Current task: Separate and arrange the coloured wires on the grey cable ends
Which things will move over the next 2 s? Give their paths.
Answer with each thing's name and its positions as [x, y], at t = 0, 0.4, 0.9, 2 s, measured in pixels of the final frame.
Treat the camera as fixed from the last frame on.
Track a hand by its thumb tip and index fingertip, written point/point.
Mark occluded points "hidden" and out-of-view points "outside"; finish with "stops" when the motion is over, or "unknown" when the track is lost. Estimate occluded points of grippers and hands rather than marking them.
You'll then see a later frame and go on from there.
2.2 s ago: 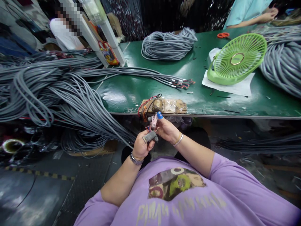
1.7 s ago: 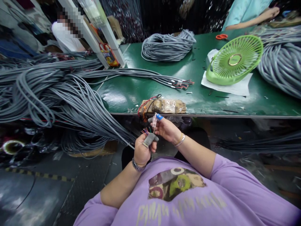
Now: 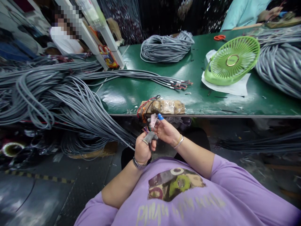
left hand: [153, 132]/[154, 137] [150, 135]/[153, 140] [152, 138]/[152, 138] [149, 133]/[147, 135]

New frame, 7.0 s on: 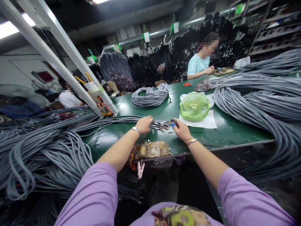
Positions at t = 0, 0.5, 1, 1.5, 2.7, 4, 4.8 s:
bunch of grey cables with coloured wire ends: [155, 124] [157, 125] [155, 126] [153, 133] [152, 135] [92, 186] outside
left hand: [148, 128]/[154, 121] [151, 127]/[157, 122] [147, 129]/[155, 120] [145, 131]/[146, 129] [143, 136]/[146, 132] [107, 187]/[113, 188] [121, 214]/[124, 207]
right hand: [173, 125]/[171, 121] [175, 125]/[172, 122] [175, 125]/[172, 123] [174, 126]/[171, 124] [174, 126]/[171, 124] [174, 127]/[173, 125] [129, 218]/[127, 200]

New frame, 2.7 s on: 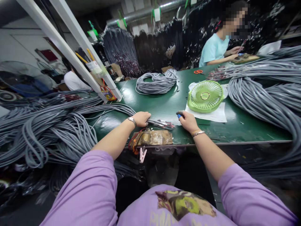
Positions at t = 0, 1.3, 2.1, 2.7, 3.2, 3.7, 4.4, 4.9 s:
bunch of grey cables with coloured wire ends: [155, 123] [95, 165] [126, 204] outside outside [119, 176] [129, 175] [130, 180]
left hand: [146, 123]/[149, 120] [110, 167]/[115, 168] [122, 190]/[125, 185] [96, 208]/[107, 198] [105, 224]/[106, 211] [132, 176]/[135, 179] [141, 177]/[141, 170] [142, 181]/[140, 179]
right hand: [179, 116]/[176, 114] [179, 117]/[177, 115] [130, 196]/[128, 180] [137, 205]/[132, 200] [143, 194]/[140, 195] [142, 182]/[140, 182] [141, 179]/[140, 173] [143, 180]/[143, 177]

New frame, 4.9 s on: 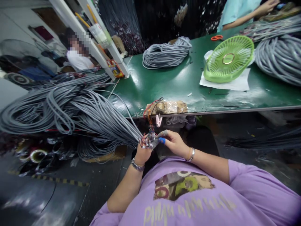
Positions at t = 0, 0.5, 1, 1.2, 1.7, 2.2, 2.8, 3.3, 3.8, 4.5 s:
bunch of grey cables with coloured wire ends: [148, 141] [114, 182] [94, 194] [83, 201] [121, 185] [129, 182] [144, 159] [141, 151] [81, 170] [141, 145]
small bunch of three grey cables: hidden hidden [151, 137] [156, 129] [150, 155] [148, 123] [184, 83] stops
left hand: [159, 141]/[157, 140] [132, 160]/[125, 144] unknown
right hand: [160, 140]/[159, 139] [143, 159]/[139, 153] [141, 146]/[140, 144] [142, 141]/[141, 136] [137, 155]/[132, 154] [132, 140]/[133, 136] [179, 103]/[179, 100] [155, 143]/[158, 140] [177, 129]/[179, 129] [157, 138]/[158, 137]

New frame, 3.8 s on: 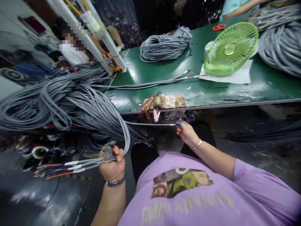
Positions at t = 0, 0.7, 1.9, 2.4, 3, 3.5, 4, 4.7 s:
bunch of grey cables with coloured wire ends: [78, 166] [139, 140] [132, 139] [137, 135] [139, 134] [139, 134] [137, 136] [136, 136]
left hand: [107, 149]/[113, 146] [155, 136]/[155, 142] [150, 133]/[152, 138] [155, 133]/[156, 141] [157, 134]/[156, 142] [157, 134]/[156, 142] [155, 133]/[156, 141] [155, 133]/[156, 140]
right hand: [176, 124]/[177, 124] [155, 133]/[156, 132] [154, 136]/[158, 136] [155, 127]/[155, 129] [154, 128]/[154, 128] [154, 129]/[155, 129] [155, 126]/[157, 128] [155, 129]/[158, 130]

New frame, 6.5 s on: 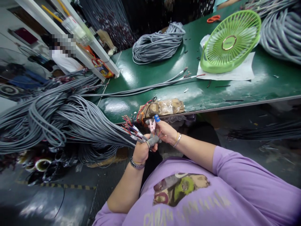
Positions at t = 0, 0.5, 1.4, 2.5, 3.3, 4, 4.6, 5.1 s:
bunch of grey cables with coloured wire ends: [136, 134] [137, 135] [134, 133] [132, 141] [133, 141] [132, 142] [133, 143] [128, 150]
left hand: [157, 137]/[157, 144] [158, 138]/[156, 145] [156, 138]/[157, 144] [154, 137]/[157, 144] [155, 139]/[156, 146] [153, 138]/[156, 145] [153, 138]/[155, 144] [152, 140]/[155, 148]
right hand: [155, 112]/[149, 124] [157, 113]/[148, 124] [154, 113]/[149, 124] [156, 120]/[154, 127] [157, 114]/[149, 125] [154, 116]/[149, 124] [154, 115]/[149, 124] [153, 120]/[148, 125]

